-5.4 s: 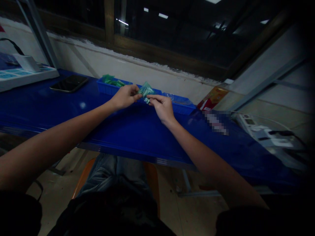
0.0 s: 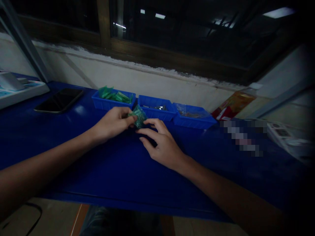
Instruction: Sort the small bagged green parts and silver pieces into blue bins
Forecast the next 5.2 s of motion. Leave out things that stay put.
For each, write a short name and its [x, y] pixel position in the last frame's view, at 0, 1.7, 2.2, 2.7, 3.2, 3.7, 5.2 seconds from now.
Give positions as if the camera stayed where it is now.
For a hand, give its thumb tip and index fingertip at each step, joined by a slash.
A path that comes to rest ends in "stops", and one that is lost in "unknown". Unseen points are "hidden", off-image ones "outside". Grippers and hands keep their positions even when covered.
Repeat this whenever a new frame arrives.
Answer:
blue plastic bin: [194, 117] [194, 117] [194, 117] [194, 117] [191, 119] hidden [183, 119]
bunch of silver metal pieces: [156, 108] [156, 108] [156, 108] [156, 108] [159, 109] [157, 116] [154, 114]
bunch of clear bagged parts: [191, 113] [191, 113] [191, 113] [191, 113] [186, 114] hidden [186, 123]
left hand: [137, 115]/[135, 120] [131, 114]/[132, 98] [127, 115]/[130, 101] [127, 112]/[128, 103] [144, 118]/[149, 105] [154, 111]/[148, 111] [148, 121]/[154, 112]

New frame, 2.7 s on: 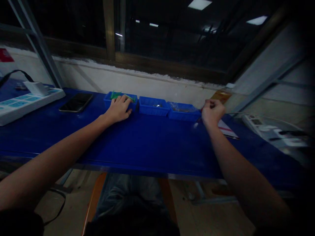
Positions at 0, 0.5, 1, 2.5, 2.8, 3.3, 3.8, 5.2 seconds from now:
blue plastic bin: [154, 107] [153, 107] [152, 110] [150, 107] [150, 107] [147, 108] stops
blue plastic bin: [184, 112] [181, 112] hidden [176, 113] [174, 113] [176, 113] [176, 107] [186, 106]
bunch of silver metal pieces: [157, 106] [156, 105] [155, 112] [153, 109] [154, 110] hidden hidden hidden
bunch of clear bagged parts: [181, 109] [177, 108] hidden [177, 114] [171, 115] [172, 115] [166, 120] [167, 121]
left hand: [132, 109]/[132, 102] [145, 112]/[149, 102] [152, 106]/[148, 107] [149, 113]/[153, 107] [148, 113]/[153, 107] [145, 114]/[152, 108] [142, 113]/[150, 108] [141, 113]/[148, 107]
right hand: [209, 97]/[204, 98] [177, 109]/[178, 118] unknown

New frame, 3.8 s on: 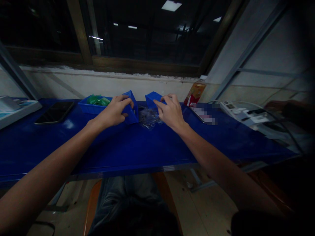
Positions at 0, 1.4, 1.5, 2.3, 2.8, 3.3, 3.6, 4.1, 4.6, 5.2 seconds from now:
blue plastic bin: [156, 103] [169, 101] [169, 101] [169, 105] stops
right hand: [160, 106]/[152, 100] [178, 97]/[177, 97] unknown

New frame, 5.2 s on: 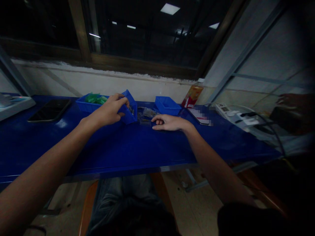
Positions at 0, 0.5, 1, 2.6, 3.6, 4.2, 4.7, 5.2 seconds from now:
blue plastic bin: [128, 107] [129, 107] [129, 107] [127, 103] [130, 101] [128, 106] [138, 93] [137, 100]
bunch of silver metal pieces: [131, 109] [131, 109] [131, 109] hidden [121, 128] [124, 124] [126, 119] [126, 119]
small clear bag of parts: [157, 126] [157, 126] [157, 125] [166, 132] [166, 132] hidden hidden hidden
left hand: [123, 113]/[128, 107] [123, 113]/[128, 107] [123, 113]/[128, 107] [131, 110]/[129, 98] [127, 115]/[135, 108] [131, 120]/[152, 109] [133, 88]/[134, 78] [129, 92]/[126, 90]
right hand: [153, 128]/[152, 123] [153, 123]/[152, 123] [153, 120]/[151, 120] unknown

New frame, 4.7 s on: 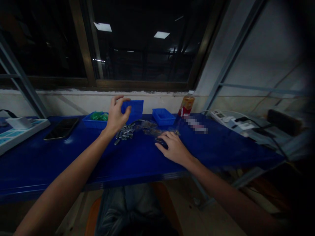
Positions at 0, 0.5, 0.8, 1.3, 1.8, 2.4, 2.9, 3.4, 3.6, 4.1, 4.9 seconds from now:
blue plastic bin: [96, 121] [96, 121] [96, 121] [96, 121] [96, 121] [100, 119] [115, 102] [113, 101] [97, 101] [102, 106] [108, 111]
blue plastic bin: [132, 110] [134, 114] [136, 115] [136, 103] [136, 107] [138, 112] stops
bunch of green bagged parts: [99, 117] [99, 117] [99, 117] [99, 117] [99, 117] [100, 115] [123, 119] [127, 129] stops
left hand: [128, 107]/[129, 99] [127, 109]/[125, 106] [128, 108]/[123, 104] [134, 118]/[134, 118] [144, 125]/[142, 122] unknown
right hand: [157, 143]/[157, 138] [170, 144]/[172, 141] [151, 131]/[153, 128] [136, 99]/[139, 103] [128, 109]/[130, 106] [105, 114]/[110, 116] [135, 104]/[121, 108] [129, 113]/[135, 115] [125, 115]/[128, 116] [140, 115]/[146, 109] [145, 117]/[146, 109]

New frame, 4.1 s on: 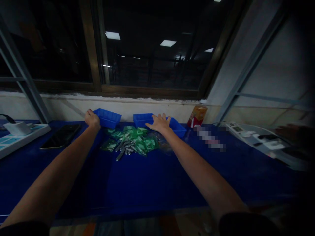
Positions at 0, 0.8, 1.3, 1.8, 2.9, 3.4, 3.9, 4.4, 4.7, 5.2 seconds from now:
blue plastic bin: [105, 114] [111, 119] [110, 119] [114, 120] stops
blue plastic bin: [176, 127] [176, 127] [176, 127] [168, 123] [168, 126] stops
small clear plastic bag: hidden hidden hidden hidden [131, 123] [130, 131] [129, 133] [123, 137] [123, 135] [126, 136]
right hand: [146, 124]/[152, 117] [151, 127]/[152, 117] [148, 125]/[151, 118] [155, 121]/[154, 118] [132, 124]/[131, 127] [130, 133]/[130, 134] [132, 134]/[129, 131] [130, 140]/[122, 136] [126, 135]/[127, 129] [130, 138]/[130, 140]

